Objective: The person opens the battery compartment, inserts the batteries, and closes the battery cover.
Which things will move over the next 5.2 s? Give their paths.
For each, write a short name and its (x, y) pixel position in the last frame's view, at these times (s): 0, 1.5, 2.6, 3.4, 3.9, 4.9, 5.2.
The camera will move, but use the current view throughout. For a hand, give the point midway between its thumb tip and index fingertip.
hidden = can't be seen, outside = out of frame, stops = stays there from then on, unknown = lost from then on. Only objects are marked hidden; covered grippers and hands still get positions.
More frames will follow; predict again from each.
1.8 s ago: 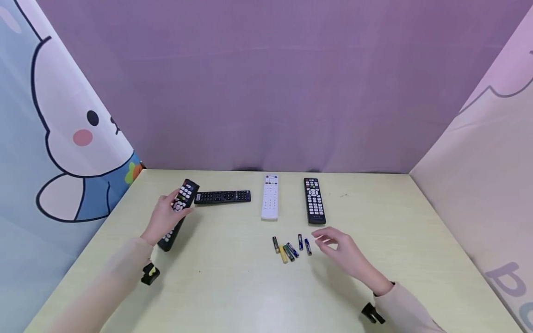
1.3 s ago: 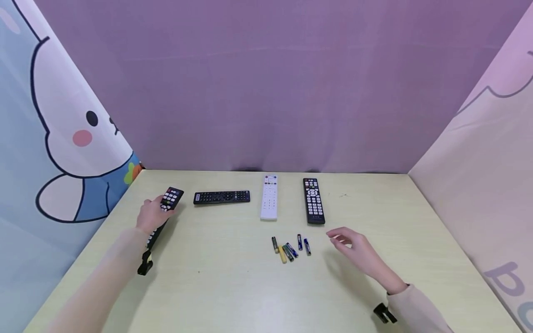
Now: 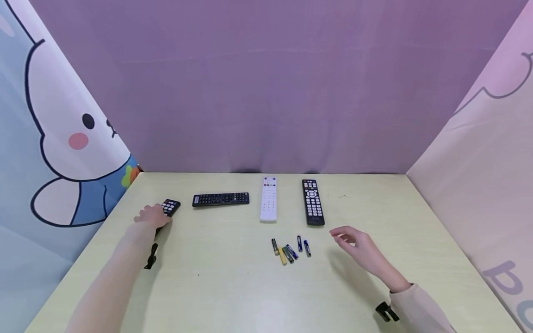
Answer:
black remote with dark buttons: (221, 199) (225, 197) (222, 179) (225, 195) (243, 212) (250, 220) (251, 217)
black battery cover: hidden hidden hidden (246, 213) (270, 228) (278, 236) (278, 235)
left hand: (163, 215) (215, 201) (221, 186) (230, 202) (252, 219) (237, 192) (220, 183)
right hand: (332, 237) (333, 236) (333, 237) (323, 241) (296, 241) (286, 242) (284, 244)

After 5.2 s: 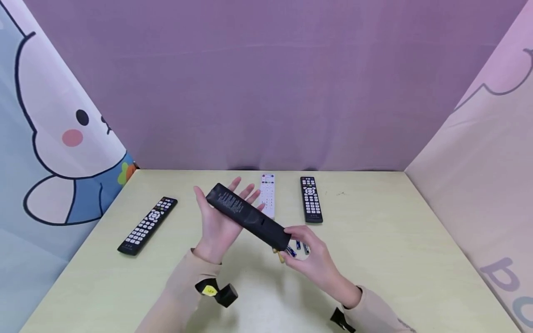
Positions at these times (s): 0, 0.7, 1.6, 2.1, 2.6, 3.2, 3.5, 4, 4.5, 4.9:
black remote with dark buttons: (248, 216) (249, 224) (257, 235) (258, 237) (258, 238) (254, 233) (254, 234) (244, 232) (235, 232) (229, 231)
black battery cover: (276, 235) (271, 242) (271, 257) (270, 259) (273, 254) (275, 238) (281, 230) (312, 228) (330, 229) (334, 235)
left hand: (217, 182) (216, 191) (235, 198) (240, 200) (238, 201) (227, 197) (225, 197) (215, 196) (205, 197) (199, 197)
right hand: (282, 243) (272, 249) (266, 258) (266, 261) (268, 260) (275, 242) (281, 236) (305, 226) (326, 230) (332, 235)

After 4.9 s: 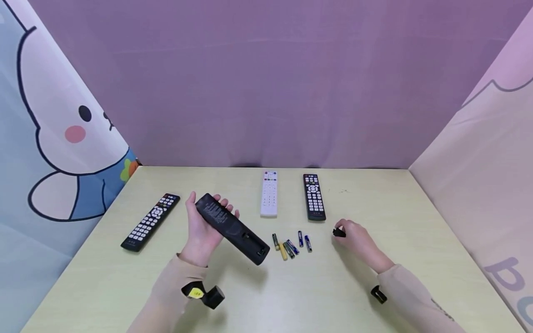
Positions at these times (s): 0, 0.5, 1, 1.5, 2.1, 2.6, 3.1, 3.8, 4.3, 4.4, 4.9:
black battery cover: (340, 233) (338, 234) (339, 235) (348, 246) stops
blue and silver battery: (308, 243) (308, 243) (308, 243) (308, 243) (308, 243) (310, 242) (310, 240) (301, 234) (297, 234) (295, 235) (287, 238)
right hand: (335, 233) (334, 236) (335, 238) (324, 232) (307, 238) (306, 243) (308, 242) (300, 234) (295, 233) (295, 233) (291, 237)

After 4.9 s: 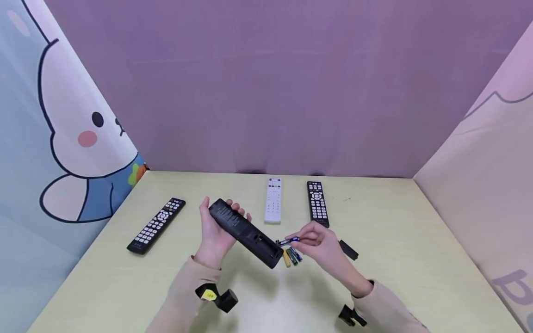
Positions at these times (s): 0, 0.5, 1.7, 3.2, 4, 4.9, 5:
blue and silver battery: (290, 240) (283, 244) (274, 245) stops
right hand: (294, 242) (286, 247) (281, 251) (281, 250) (279, 246) stops

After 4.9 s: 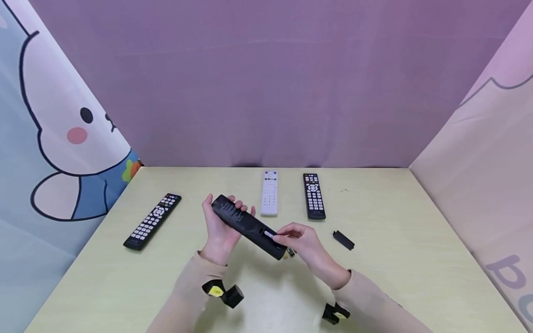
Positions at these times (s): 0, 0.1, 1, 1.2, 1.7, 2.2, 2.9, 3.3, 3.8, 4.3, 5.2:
black remote with dark buttons: (249, 227) (249, 227) (239, 226) (237, 226) (236, 227) (236, 227) (236, 227) (236, 227) (235, 227) (236, 226) (240, 226)
blue and silver battery: (270, 235) (270, 235) (261, 236) (259, 237) (259, 237) (258, 238) (258, 237) (258, 237) (258, 236) (259, 235) (263, 235)
blue and silver battery: (300, 237) (300, 237) (300, 237) (300, 237) (300, 239) (304, 239) (302, 231) (300, 226) (298, 226) (295, 228) (283, 234)
left hand: (219, 197) (220, 196) (207, 196) stops
right hand: (274, 237) (274, 237) (298, 231) (298, 231) (298, 235) (299, 235) (299, 226) (298, 222) (297, 222) (294, 223) (287, 234)

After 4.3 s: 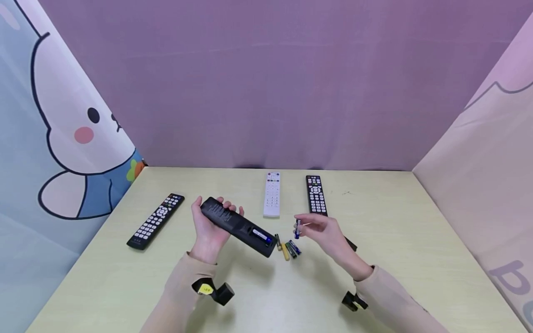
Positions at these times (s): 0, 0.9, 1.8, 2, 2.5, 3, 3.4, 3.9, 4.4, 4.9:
black remote with dark buttons: (238, 227) (243, 226) stops
blue and silver battery: (297, 228) (285, 234) (282, 236) (283, 232) (278, 227) (272, 233) (272, 235) stops
left hand: (208, 198) (211, 198) (212, 198) (214, 198) (220, 197) stops
right hand: (297, 224) (289, 235) (280, 237) (281, 233) (275, 228) (269, 233) (266, 236) (260, 245) stops

